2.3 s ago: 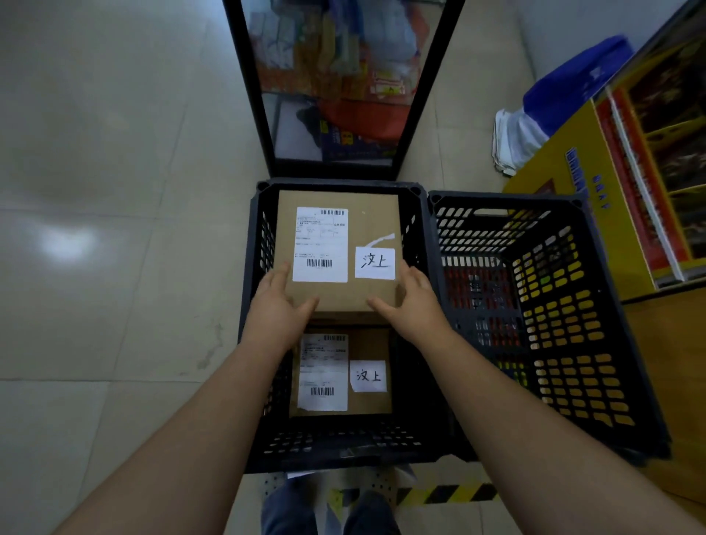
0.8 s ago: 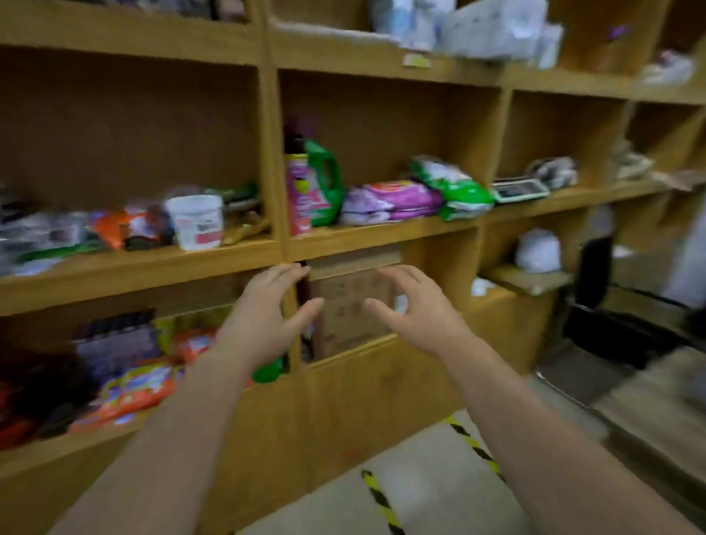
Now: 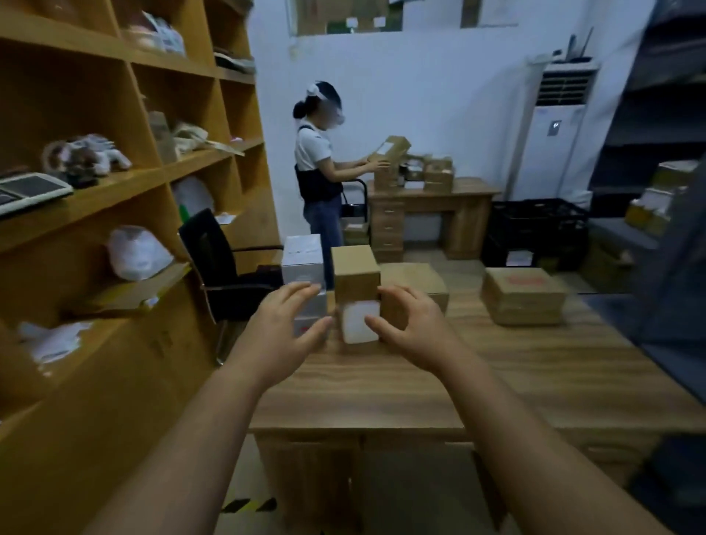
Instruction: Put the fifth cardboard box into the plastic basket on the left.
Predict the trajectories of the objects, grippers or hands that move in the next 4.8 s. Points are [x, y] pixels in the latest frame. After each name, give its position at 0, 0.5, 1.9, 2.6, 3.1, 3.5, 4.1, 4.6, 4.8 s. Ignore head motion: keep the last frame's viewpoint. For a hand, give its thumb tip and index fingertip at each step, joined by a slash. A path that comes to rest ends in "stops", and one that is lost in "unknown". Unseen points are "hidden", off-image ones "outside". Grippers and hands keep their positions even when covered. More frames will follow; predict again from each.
flat cardboard box with red MAKEUP print: [523, 296] [523, 296] [522, 282] [509, 293] [526, 284] [511, 286] [504, 301] [512, 302] [509, 299]
left hand: [331, 316]/[321, 281] [451, 272]/[448, 251] [517, 293]/[506, 284] [505, 296]/[490, 278] [540, 293]/[510, 266] [529, 289]/[507, 270] [517, 308]/[496, 299] [518, 310]/[497, 298] [526, 304]/[504, 308]
right hand: [367, 314]/[378, 281] [480, 279]/[493, 264] [544, 286]/[550, 283] [532, 302]/[535, 300] [553, 268]/[551, 272] [533, 287]/[536, 283] [536, 304]/[535, 298] [540, 303]/[547, 296] [543, 296]/[551, 288]

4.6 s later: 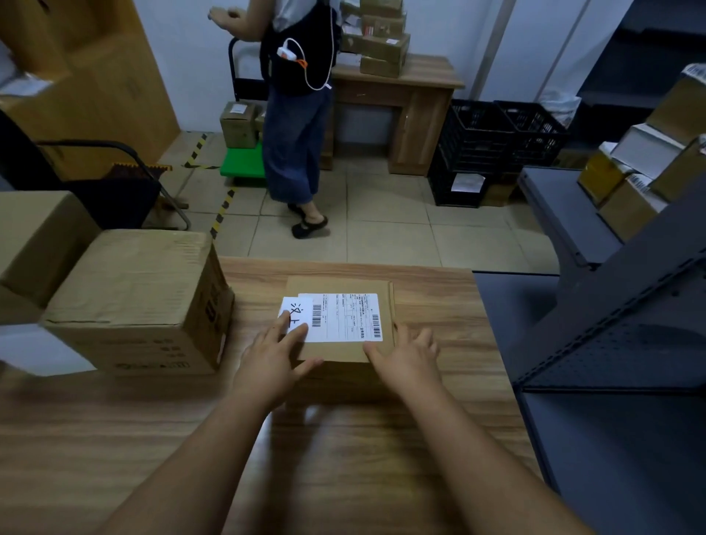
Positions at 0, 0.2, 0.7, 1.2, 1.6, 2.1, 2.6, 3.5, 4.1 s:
flat cardboard box with red MAKEUP print: [338, 322] [332, 318] [333, 333] [335, 334] [358, 196] [327, 125] outside hidden hidden
left hand: [321, 356]/[304, 320] [333, 351]/[305, 346] [322, 373]/[301, 342] [315, 393]/[302, 342] [326, 297]/[280, 209] [269, 297]/[170, 143] outside unknown
right hand: [367, 342]/[395, 319] [378, 329]/[407, 306] [370, 346]/[382, 310] [358, 390]/[372, 332] [388, 295]/[427, 212] [371, 297]/[459, 158] [153, 388]/[255, 211] unknown

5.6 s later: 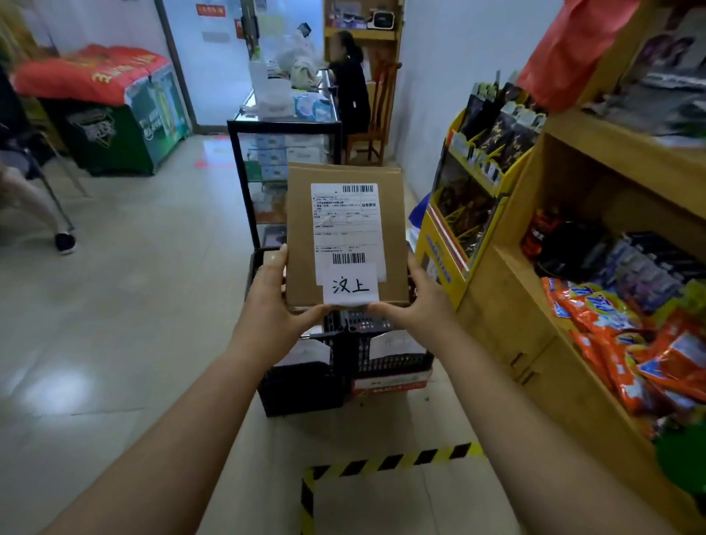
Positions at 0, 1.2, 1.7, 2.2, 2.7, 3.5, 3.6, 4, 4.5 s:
flat cardboard box with red MAKEUP print: [346, 235] [261, 212] [272, 212] [259, 227] [271, 246] [270, 279] [278, 292] [293, 305] [290, 307]
left hand: [328, 308]/[291, 246] [254, 261]/[225, 228] [264, 254]/[241, 225] [247, 256]/[233, 237] [257, 243]/[242, 223] [286, 286]/[269, 278] [277, 296]/[258, 286] [277, 321]/[263, 307] [274, 328]/[266, 311]
right hand: [364, 302]/[398, 243] [282, 253]/[306, 214] [290, 245]/[310, 214] [275, 253]/[297, 234] [296, 269]/[305, 248] [299, 280]/[305, 274] [298, 288]/[308, 286] [303, 313]/[313, 304] [306, 322]/[319, 307]

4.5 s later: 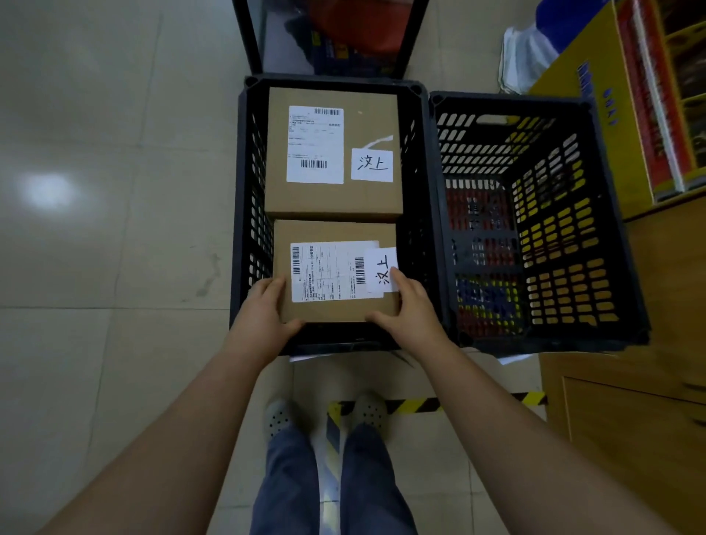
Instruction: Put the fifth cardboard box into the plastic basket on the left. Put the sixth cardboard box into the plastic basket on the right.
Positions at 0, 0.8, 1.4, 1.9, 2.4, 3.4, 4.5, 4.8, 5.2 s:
flat cardboard box with red MAKEUP print: [335, 271] [336, 266] [337, 265] [350, 298] [350, 298] hidden hidden hidden hidden
left hand: [302, 318]/[282, 271] [310, 305]/[283, 263] [312, 301]/[284, 262] [359, 244]/[326, 141] unknown
right hand: [368, 312]/[394, 267] [370, 303]/[392, 262] [370, 302]/[393, 261] [440, 256]/[466, 174] unknown

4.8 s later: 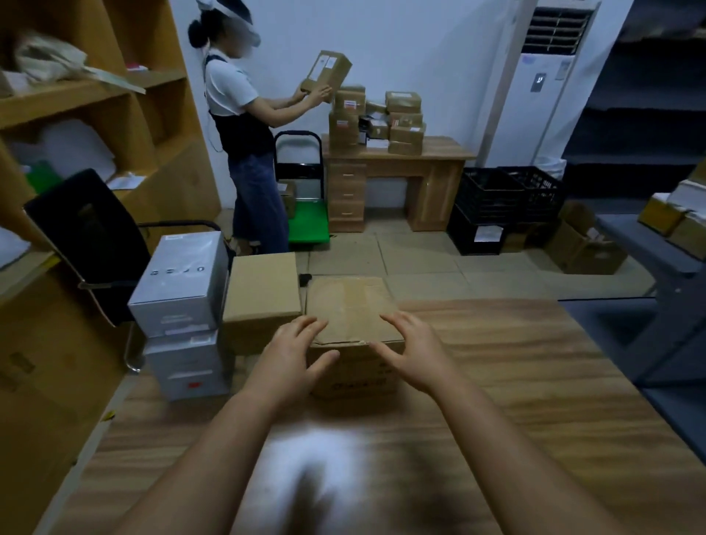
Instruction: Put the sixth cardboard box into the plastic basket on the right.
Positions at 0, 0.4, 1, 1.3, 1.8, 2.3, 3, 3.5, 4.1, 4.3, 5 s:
worn cube-shaped cardboard box with black print: [353, 331] [352, 326] [387, 319] [411, 315] [395, 326] [402, 322] [398, 337] [398, 283] [383, 175] [379, 173] [180, 170]
left hand: [337, 348]/[326, 311] [345, 354]/[338, 329] [370, 344]/[351, 310] [403, 334]/[387, 309] [388, 344]/[365, 317] [420, 324]/[397, 296] [389, 349]/[358, 319] [386, 316]/[369, 283] [355, 244]/[323, 193] [345, 244]/[315, 187] [181, 284]/[96, 206]
right hand: [372, 340]/[382, 311] [371, 352]/[370, 323] [433, 350]/[431, 334] [441, 312]/[452, 288] [425, 330]/[432, 308] [448, 302]/[450, 301] [434, 336]/[451, 312] [433, 320]/[441, 278] [414, 244]/[458, 172] [406, 248]/[449, 175] [254, 266]/[262, 183]

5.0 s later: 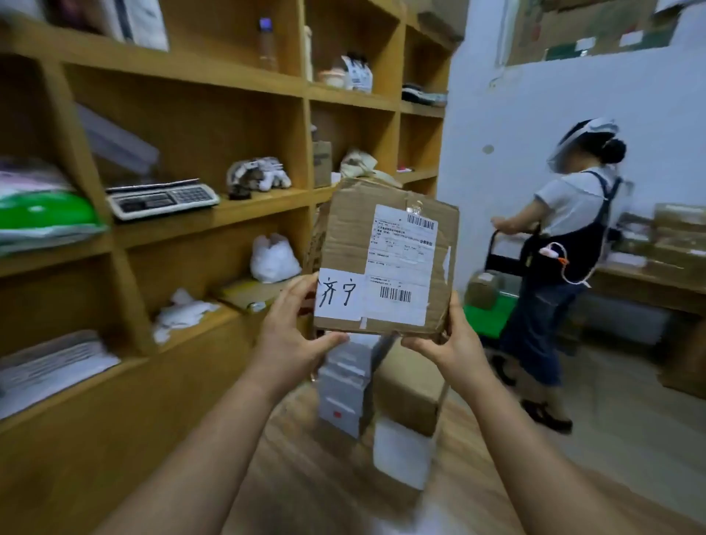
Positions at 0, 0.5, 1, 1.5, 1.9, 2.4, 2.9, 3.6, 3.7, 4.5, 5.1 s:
worn cube-shaped cardboard box with black print: [384, 258] [72, 289] outside hidden hidden hidden hidden hidden hidden hidden hidden
left hand: [346, 335]/[325, 276] [31, 399]/outside outside unknown
right hand: [398, 343]/[432, 283] [146, 370]/[172, 298] outside unknown

